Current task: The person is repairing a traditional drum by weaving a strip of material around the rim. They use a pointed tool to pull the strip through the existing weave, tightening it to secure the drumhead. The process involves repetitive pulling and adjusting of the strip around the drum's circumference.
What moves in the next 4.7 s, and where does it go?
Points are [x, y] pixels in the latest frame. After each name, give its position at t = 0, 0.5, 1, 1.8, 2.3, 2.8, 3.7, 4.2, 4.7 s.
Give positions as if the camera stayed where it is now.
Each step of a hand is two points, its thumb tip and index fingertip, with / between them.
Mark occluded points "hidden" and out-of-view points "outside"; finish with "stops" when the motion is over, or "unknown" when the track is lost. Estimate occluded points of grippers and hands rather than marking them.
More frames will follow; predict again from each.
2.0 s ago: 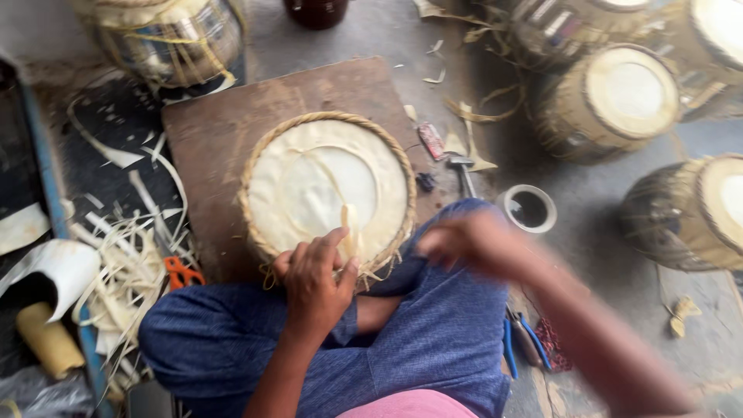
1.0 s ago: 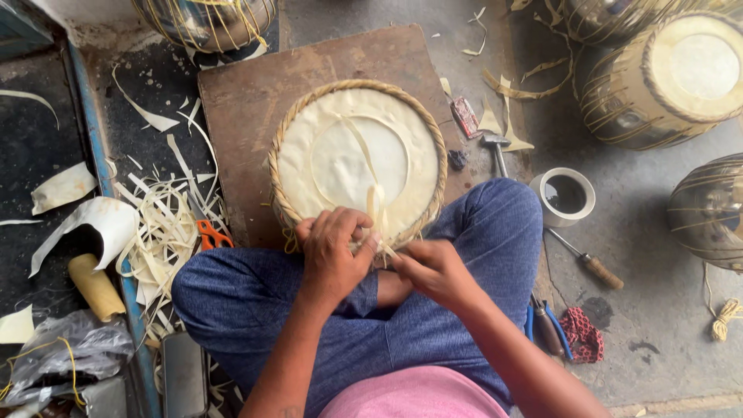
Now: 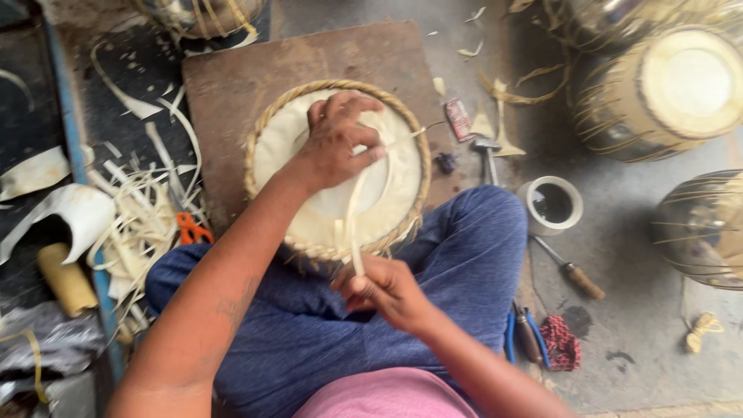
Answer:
long cream rawhide strip: [352, 221] [329, 199] [333, 210] [358, 246] [374, 301] [351, 211] [344, 313] [366, 300] [383, 302]
awl with dark brown handle: [527, 334] [527, 334] [527, 334] [527, 334] [527, 334] [527, 334] [527, 334] [530, 320] [496, 233]
left hand: [380, 157]/[371, 152] [310, 174]/[322, 180] [364, 165]/[352, 161] [394, 177]/[376, 179] [387, 164]/[371, 169] [385, 154]/[378, 153] [325, 166]/[315, 167] [333, 261]/[326, 249] [352, 273]/[346, 258]

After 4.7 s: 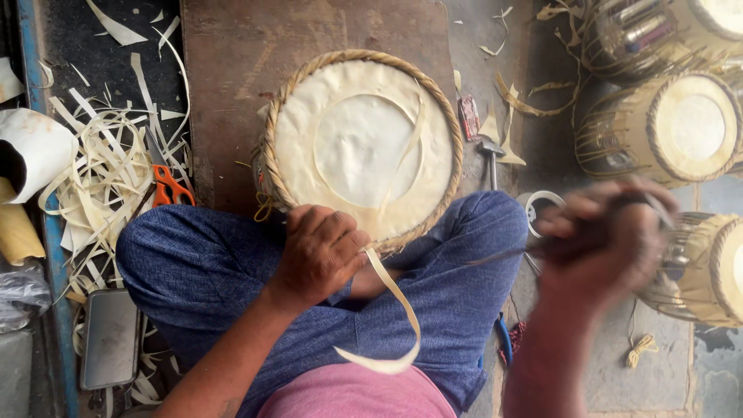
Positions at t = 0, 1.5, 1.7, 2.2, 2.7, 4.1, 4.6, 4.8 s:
long cream rawhide strip: [396, 290] [385, 281] stops
awl with dark brown handle: [548, 247] [349, 152] [349, 150] [406, 166] [428, 218] [437, 287] [432, 289] [418, 298]
right hand: [642, 218]/[635, 202] [341, 89]/[324, 97] [333, 90]/[323, 101] [501, 127]/[485, 134] [487, 235]/[453, 213] [453, 328]/[438, 281] [437, 328]/[432, 285] [420, 330]/[423, 289]

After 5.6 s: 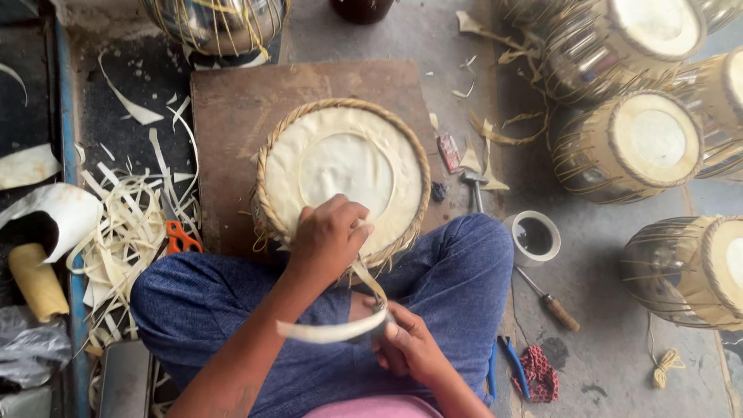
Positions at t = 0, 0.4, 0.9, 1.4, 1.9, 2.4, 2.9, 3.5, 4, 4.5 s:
long cream rawhide strip: [371, 284] [365, 284] [366, 308] [365, 283] [364, 286] stops
left hand: [371, 231]/[364, 218] [366, 253]/[375, 251] [394, 280]/[375, 270] [340, 248]/[323, 252] [335, 250]/[322, 253] [342, 252]/[332, 251] [340, 251]/[332, 254] [334, 252]/[327, 255] [337, 248]/[330, 250] [339, 246]/[329, 249]
right hand: [389, 324]/[372, 304] [397, 271]/[384, 284] [399, 283]/[388, 261] [374, 329]/[378, 286] [362, 338]/[360, 310] stops

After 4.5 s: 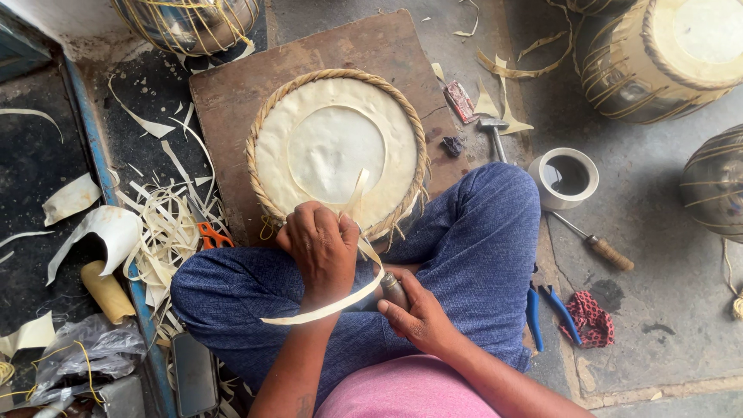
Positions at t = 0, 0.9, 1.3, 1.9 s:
long cream rawhide strip: [374, 258] [391, 266] [373, 267] [377, 275]
awl with dark brown handle: [391, 288] [420, 283] [496, 325] [535, 286]
left hand: [345, 216]/[334, 221] [380, 239]/[369, 235] [360, 235]/[350, 233] [351, 237]/[346, 235]
right hand: [380, 305]/[377, 275] [414, 313]/[409, 276] [497, 344]/[492, 317] [447, 240]/[442, 242]

